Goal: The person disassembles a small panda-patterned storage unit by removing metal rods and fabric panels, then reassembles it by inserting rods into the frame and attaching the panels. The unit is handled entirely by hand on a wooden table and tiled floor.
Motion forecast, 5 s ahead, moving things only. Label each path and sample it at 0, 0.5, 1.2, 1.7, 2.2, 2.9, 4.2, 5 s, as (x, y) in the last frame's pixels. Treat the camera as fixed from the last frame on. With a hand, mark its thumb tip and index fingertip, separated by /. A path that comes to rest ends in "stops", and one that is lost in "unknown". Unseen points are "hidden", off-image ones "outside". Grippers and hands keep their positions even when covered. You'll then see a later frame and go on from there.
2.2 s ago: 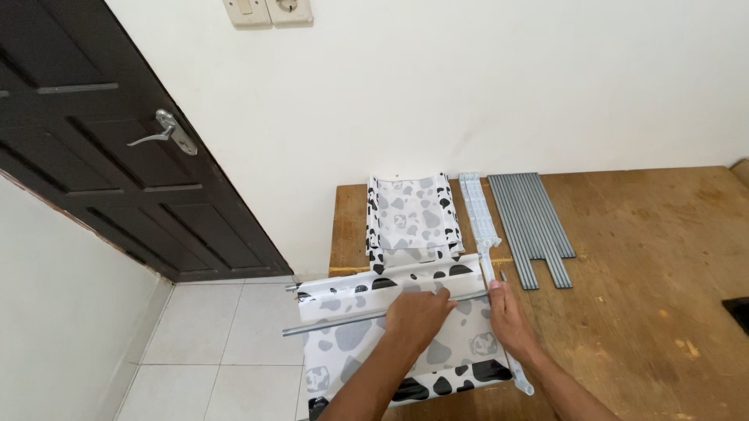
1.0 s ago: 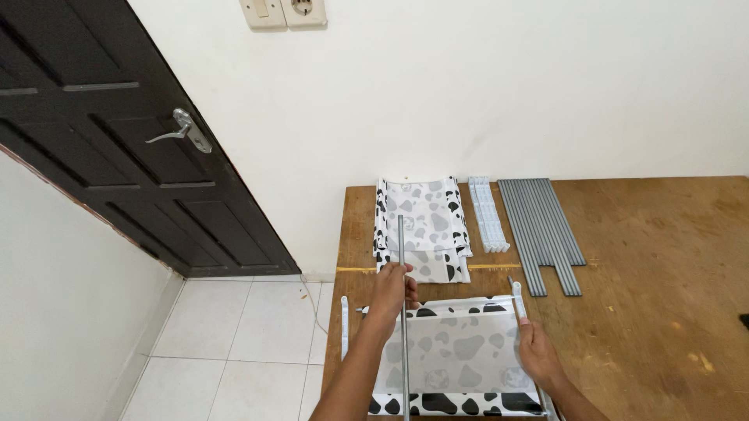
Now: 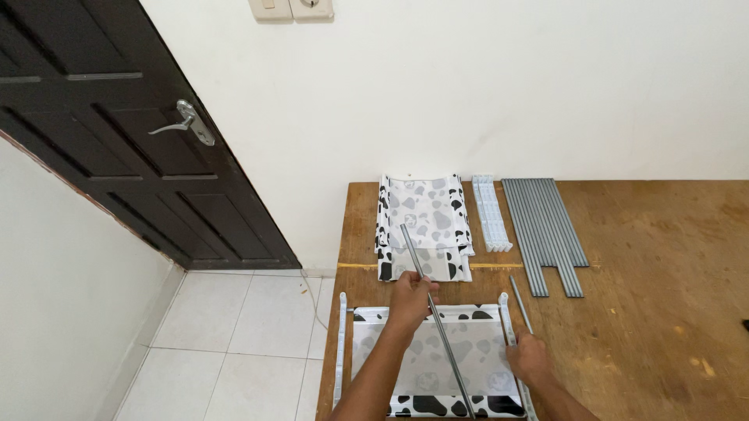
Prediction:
panda-patterned fabric panel: (435, 360) (435, 360) (435, 360) (435, 360) (435, 360) (448, 348) (390, 305) (397, 281)
white plastic side bracket: (515, 357) (516, 361) (516, 361) (516, 361) (513, 359) (532, 336) (494, 308) (500, 321)
gray metal rod: (435, 316) (462, 319) (549, 343) (541, 346) (529, 317) stops
gray metal rod: (424, 310) (424, 310) (424, 310) (424, 310) (424, 310) (431, 298) (389, 251) (427, 223)
gray metal rod: hidden hidden hidden hidden hidden hidden (386, 357) (382, 329)
left hand: (426, 278)/(428, 279) (436, 276)/(435, 278) (424, 322)/(416, 326) (430, 320)/(420, 325) (425, 323)/(417, 327) (411, 323)/(397, 307) (388, 249)/(369, 252) (327, 249)/(325, 250)
right hand: (507, 347)/(515, 340) (463, 328)/(460, 327) (551, 348)/(553, 350) (546, 357)/(550, 356) (510, 346)/(524, 345) (523, 323)/(529, 323) (497, 257)/(482, 280) (518, 263)/(505, 292)

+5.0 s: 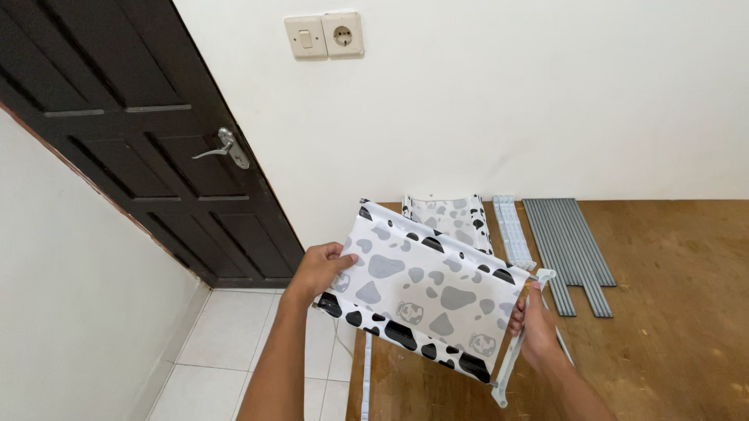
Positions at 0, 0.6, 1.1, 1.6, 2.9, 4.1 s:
panda-patterned fabric panel: (421, 290) (367, 265) (315, 242) (288, 231) (405, 223) (439, 280)
white plastic side bracket: (520, 339) (529, 357) (537, 357) (560, 342) (558, 346) hidden
gray metal rod: (451, 240) (459, 252) (457, 252) (476, 272) (465, 332) (446, 333)
gray metal rod: (404, 339) (412, 352) (399, 351) (400, 360) hidden hidden
left hand: (357, 258)/(355, 260) (303, 225)/(301, 226) (246, 195)/(245, 199) (207, 181)/(206, 184) (370, 164)/(369, 166) (437, 235)/(436, 227)
right hand: (538, 282)/(524, 310) (548, 302)/(534, 327) (551, 313)/(537, 337) (557, 318)/(543, 348) (539, 333)/(546, 351) (498, 331)/(517, 304)

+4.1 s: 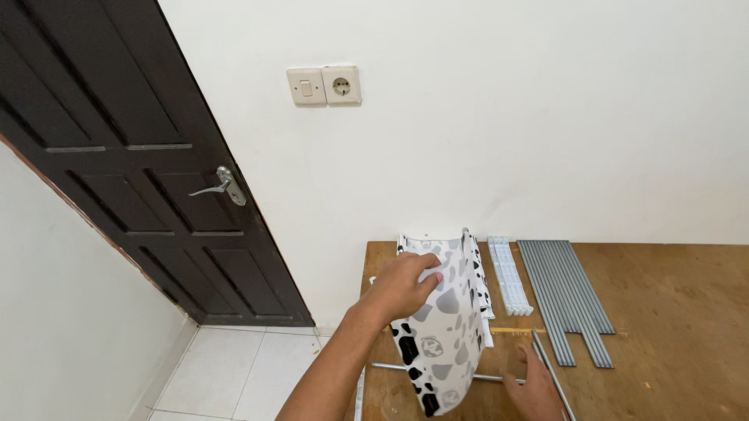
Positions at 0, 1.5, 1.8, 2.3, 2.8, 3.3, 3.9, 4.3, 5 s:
panda-patterned fabric panel: (442, 322) (451, 324) (455, 316) (462, 305) (456, 300) (454, 297) (460, 295) stops
white plastic side bracket: hidden (552, 380) (552, 380) hidden hidden hidden hidden (560, 395) (550, 351)
gray metal rod: (451, 373) hidden hidden (470, 388) (470, 388) (470, 388) (466, 379) (467, 378) (445, 346)
left hand: (440, 276)/(439, 266) (419, 352)/(420, 348) (425, 348)/(424, 338) (425, 352)/(418, 335) (421, 350)/(412, 332) (428, 352)/(420, 340) (421, 370)/(418, 364) (446, 377)/(440, 370) (507, 353)/(498, 338)
right hand: (504, 372)/(523, 342) (494, 374)/(498, 362) (501, 376)/(502, 362) (506, 366)/(513, 359) (501, 362)/(515, 347) (496, 362)/(498, 344) (542, 386)/(558, 376) (553, 402)/(571, 404) (548, 358)/(553, 350)

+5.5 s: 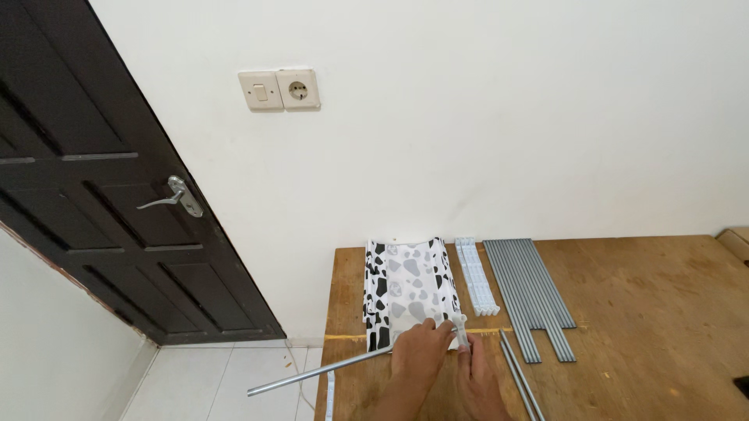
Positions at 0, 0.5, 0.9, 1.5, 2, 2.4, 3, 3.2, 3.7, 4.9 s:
white plastic side bracket: (463, 341) (460, 340) (473, 328) (490, 350) (464, 333) (433, 310) (428, 326) (414, 373) (389, 414) outside
gray metal rod: (351, 360) (345, 372) (362, 380) (367, 417) (366, 410) (334, 390) (305, 400) (282, 400) (269, 413) (359, 363)
gray metal rod: hidden hidden hidden (399, 398) (393, 396) (363, 374) (325, 374) (304, 366) (292, 371) (357, 356)
left hand: (452, 337)/(445, 331) (450, 332)/(430, 340) (463, 356)/(438, 363) (479, 413)/(458, 412) (467, 395)/(461, 392) (443, 367)/(423, 370) (417, 364)/(387, 376) (396, 337)/(370, 350) (383, 338)/(362, 350) (427, 294)/(415, 316)
right hand: (464, 347)/(461, 337) (460, 346)/(460, 333) (472, 332)/(467, 327) (483, 300)/(486, 295) (460, 309)/(452, 313) (442, 334)/(435, 333) (441, 347)/(437, 346) (422, 389)/(420, 390) outside (358, 401)/(357, 371)

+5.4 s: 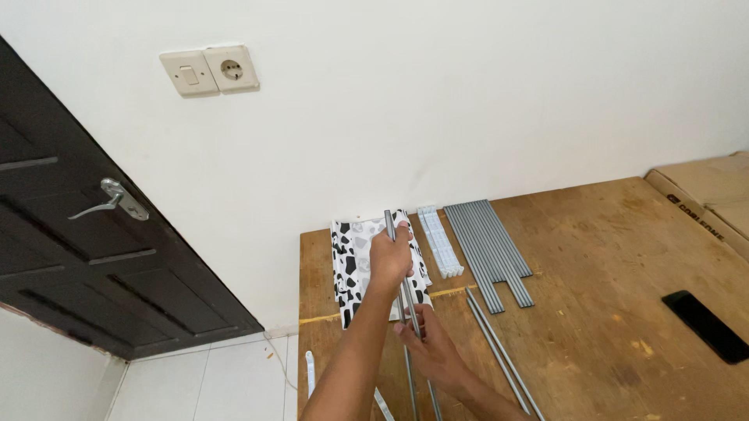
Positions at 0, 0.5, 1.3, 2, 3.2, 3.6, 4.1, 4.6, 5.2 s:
gray metal rod: (507, 357) (507, 357) (500, 346) (501, 327) (493, 330) (510, 326) (567, 300) (590, 289) (586, 286)
gray metal rod: (501, 359) (501, 359) (496, 347) (497, 329) (490, 330) (506, 326) (564, 301) (588, 290) (584, 287)
gray metal rod: (412, 313) (463, 314) (454, 331) (461, 330) (481, 332) (498, 328) (553, 304) (576, 295) (574, 292)
gray metal rod: (404, 318) (459, 319) (450, 334) (456, 332) (477, 333) (493, 328) (549, 305) (572, 296) (570, 294)
left hand: (402, 223)/(411, 242) (454, 279)/(457, 290) (454, 311)/(455, 317) (459, 310)/(461, 314) (479, 307)/(481, 313) (496, 301)/(498, 307) (550, 277)/(551, 283) (573, 274)/(574, 284) (572, 285)/(574, 296)
right hand: (398, 326)/(403, 325) (455, 308)/(449, 317) (504, 363)/(510, 352) (494, 336)/(498, 340) (489, 338)/(491, 353) (499, 338)/(503, 351) (557, 316)/(554, 324) (581, 303)/(574, 314) (579, 294)/(574, 305)

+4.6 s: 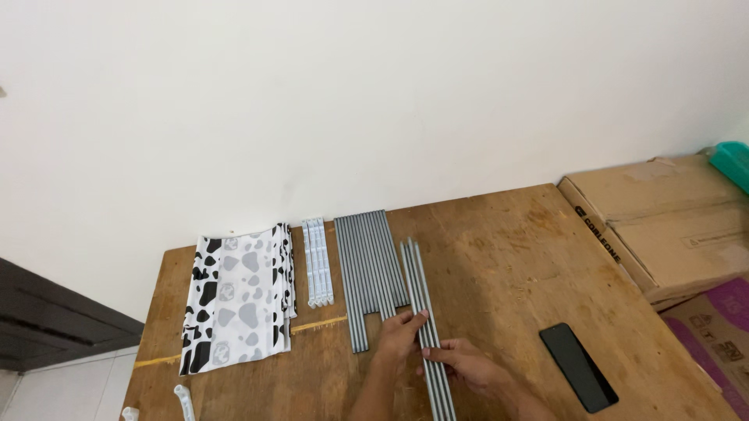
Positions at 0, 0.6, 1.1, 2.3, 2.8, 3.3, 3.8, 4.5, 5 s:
gray metal rod: (433, 333) (439, 326) (437, 327) (431, 286) (434, 283) (430, 270) (423, 266) stops
gray metal rod: (429, 334) (436, 328) (434, 328) (428, 286) (431, 284) (427, 272) (420, 267) stops
gray metal rod: (425, 336) (433, 329) (431, 330) (424, 288) (427, 286) (423, 273) (417, 269) stops
gray metal rod: (420, 337) (428, 331) (426, 331) (421, 289) (424, 287) (420, 275) (413, 269) stops
left hand: (425, 311)/(428, 320) (434, 319)/(436, 330) (426, 323)/(432, 344) (439, 313)/(450, 321) (440, 314)/(449, 321) (434, 323)/(437, 327) (425, 324)/(425, 324) (421, 326)/(422, 324) (430, 325)/(419, 318)
right hand: (425, 347)/(420, 357) (434, 331)/(428, 345) (432, 327)/(429, 340) (455, 328)/(444, 352) (453, 335)/(446, 344) (445, 321)/(442, 330) (438, 316)/(434, 324) (434, 324)/(433, 323) (438, 326)/(437, 320)

